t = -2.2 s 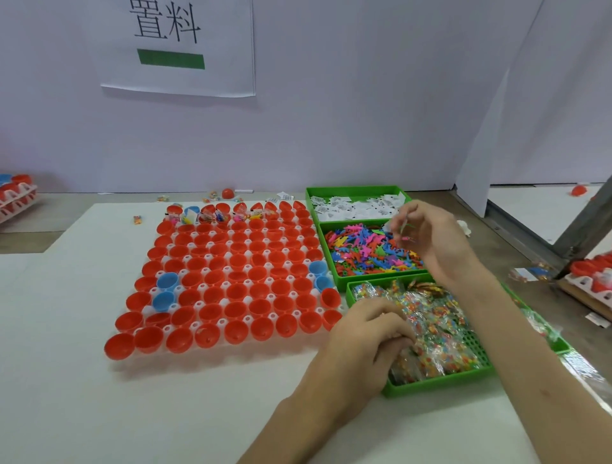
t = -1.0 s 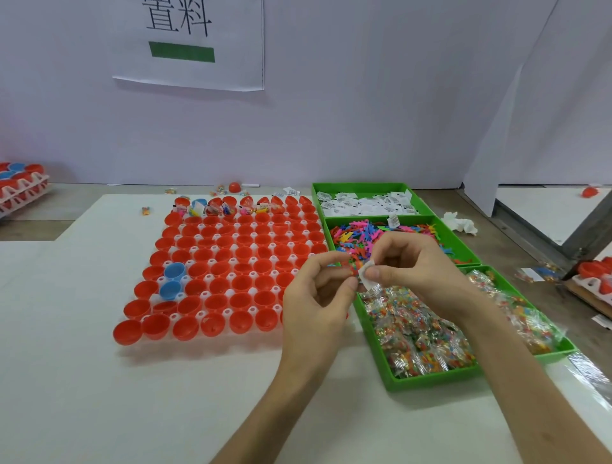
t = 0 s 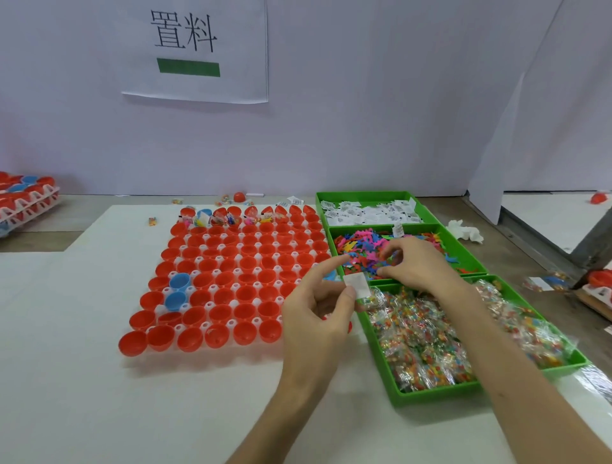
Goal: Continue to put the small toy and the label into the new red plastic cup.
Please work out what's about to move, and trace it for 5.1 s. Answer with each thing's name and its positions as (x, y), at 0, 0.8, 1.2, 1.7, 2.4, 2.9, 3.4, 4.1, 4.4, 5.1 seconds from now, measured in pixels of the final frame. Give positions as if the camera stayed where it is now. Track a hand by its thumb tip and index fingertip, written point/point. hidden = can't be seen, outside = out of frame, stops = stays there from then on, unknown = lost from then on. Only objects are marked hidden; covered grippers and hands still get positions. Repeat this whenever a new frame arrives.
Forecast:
white paper label: (357, 285) (348, 283) (339, 279) (334, 283) (332, 276) (325, 266) (305, 243) (294, 216) (291, 210) (296, 215)
small green toy: hidden (385, 246) (352, 278) (349, 277) (335, 281) (327, 271) (308, 244) (296, 222) stops
clear candy packet: (363, 300) (348, 293) (345, 293) (342, 295) (338, 287) (330, 272) (313, 246) (300, 222) (296, 215) hidden
left hand: (351, 287)/(354, 257) (340, 286)/(332, 262) (340, 281)/(337, 270) (333, 282)/(335, 271) (335, 276)/(338, 263) (330, 273)/(326, 259) (315, 266)/(303, 251) (381, 320)/(396, 315) (403, 349)/(413, 345) (405, 353)/(420, 348)
right hand: (373, 271)/(377, 259) (390, 241)/(386, 245) (355, 276)/(355, 280) (355, 268)/(354, 268) (337, 271)/(330, 256) (335, 268)/(324, 255) (313, 236)/(309, 231) (295, 214)/(292, 214) (292, 208)/(294, 201) (362, 207)/(360, 206)

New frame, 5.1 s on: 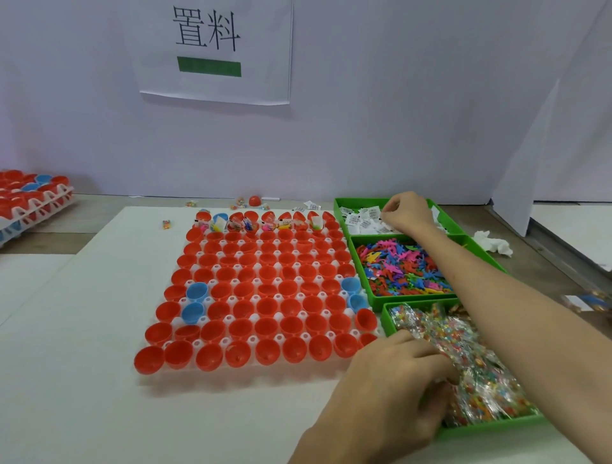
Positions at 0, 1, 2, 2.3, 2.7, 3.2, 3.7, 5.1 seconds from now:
white printed label: hidden (409, 292) (443, 258) (437, 277) (408, 305) (386, 302) (384, 306) (370, 295)
clear candy packet: hidden hidden (409, 324) (412, 321) (393, 299) (386, 305) (381, 310) (366, 300)
left hand: (446, 382)/(462, 377) (445, 370)/(455, 359) (397, 324)/(422, 307) (398, 320)/(414, 303) (393, 308)/(389, 290) (395, 308)/(390, 287) (383, 310)/(389, 288) (368, 295)/(369, 274)
right hand: (384, 215)/(381, 214) (418, 286)/(413, 286) (449, 254)/(441, 250) (432, 276)/(429, 263) (405, 294)/(408, 292) (385, 299)/(388, 292) (382, 274)/(376, 258) (393, 273)/(385, 260)

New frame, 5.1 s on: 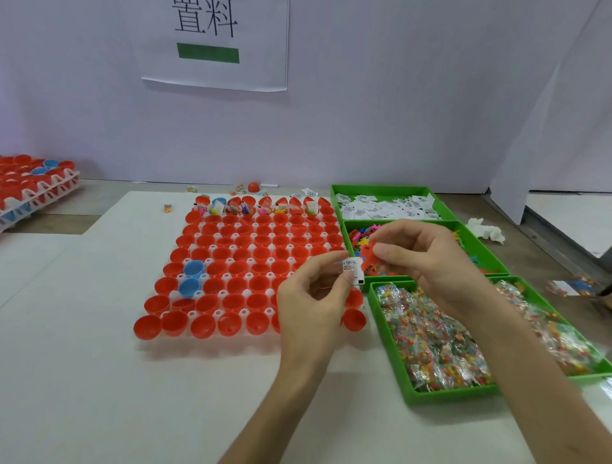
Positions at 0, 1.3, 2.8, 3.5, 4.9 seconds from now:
white printed label: (353, 271) (349, 269) (336, 258) (324, 256) (324, 204)
small pink toy: hidden hidden (342, 265) (325, 262) (324, 209)
clear candy packet: (349, 275) (348, 273) (336, 262) (327, 259) (327, 207)
left hand: (351, 270)/(352, 250) (347, 268)/(350, 248) (338, 263)/(337, 241) (336, 259)/(325, 250) (382, 285)/(383, 273)
right hand: (374, 248)/(367, 238) (376, 266)/(378, 265) (340, 250)/(336, 247) (330, 255)/(325, 249) (324, 204)/(324, 202)

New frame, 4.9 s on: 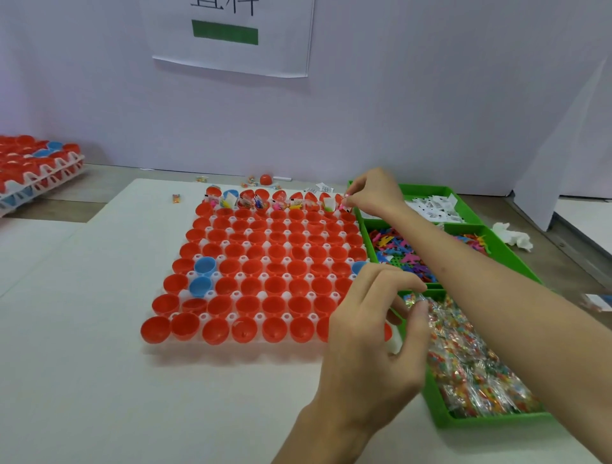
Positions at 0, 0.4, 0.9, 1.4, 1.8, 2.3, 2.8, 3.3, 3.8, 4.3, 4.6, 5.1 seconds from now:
white paper label: hidden hidden hidden (435, 189) (464, 201) (440, 223) (374, 253) (357, 261) (360, 265) (358, 264) (367, 264) (373, 267)
clear candy packet: hidden hidden hidden hidden hidden (407, 296) (377, 271) (358, 270) (360, 271) (358, 270) (367, 269) (373, 272)
left hand: (423, 299)/(424, 285) (423, 298)/(426, 292) (469, 351)/(476, 344) (495, 405)/(490, 395) (489, 399)/(506, 404) (409, 280)/(396, 250) (379, 268)/(367, 236) (357, 265)/(358, 245) (357, 268)/(371, 257) (355, 266)/(363, 256) (366, 268)/(366, 260) (372, 273)/(373, 264)
right hand: (342, 202)/(343, 199) (339, 199)/(336, 203) (417, 216)/(416, 215) (438, 181)/(440, 211) (466, 194)/(452, 217) (447, 213)/(402, 212) (376, 246)/(348, 222) (377, 262)/(362, 202) (387, 276)/(377, 263) (406, 264)/(395, 263) (420, 252)/(412, 249) (431, 237)/(431, 229)

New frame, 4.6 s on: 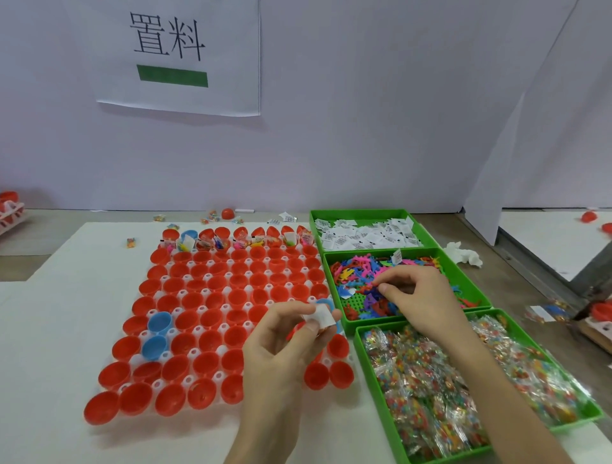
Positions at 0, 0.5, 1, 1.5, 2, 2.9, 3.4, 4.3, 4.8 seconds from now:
white paper label: (320, 317) (326, 319) (326, 319) (312, 317) (319, 320) (317, 318) (318, 324) (319, 308) (340, 278)
small dark blue toy: hidden hidden (387, 274) (324, 320) (322, 327) (319, 313) (323, 323) (319, 311) (339, 279)
clear candy packet: (320, 322) (326, 325) (326, 325) (314, 323) (320, 325) (318, 322) (319, 328) (327, 304) (339, 282)
left hand: (319, 321)/(319, 313) (325, 327)/(325, 317) (323, 324)/(327, 319) (311, 318)/(311, 307) (321, 324)/(323, 318) (320, 322)/(317, 312) (320, 326)/(315, 309) (314, 316)/(321, 297) (342, 316)/(348, 293)
right hand: (378, 284)/(370, 284) (386, 271)/(385, 264) (391, 271)/(380, 256) (334, 313)/(323, 296) (328, 323)/(315, 310) (323, 319)/(329, 318) (330, 319)/(325, 312) (320, 315)/(317, 296) (345, 283)/(339, 272)

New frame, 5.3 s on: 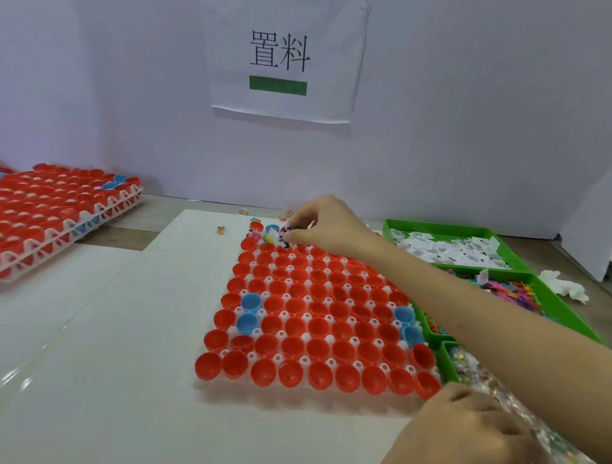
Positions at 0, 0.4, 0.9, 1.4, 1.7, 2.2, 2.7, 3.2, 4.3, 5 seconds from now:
white printed label: hidden hidden hidden hidden hidden hidden (458, 236) (463, 232) (487, 236) (454, 223)

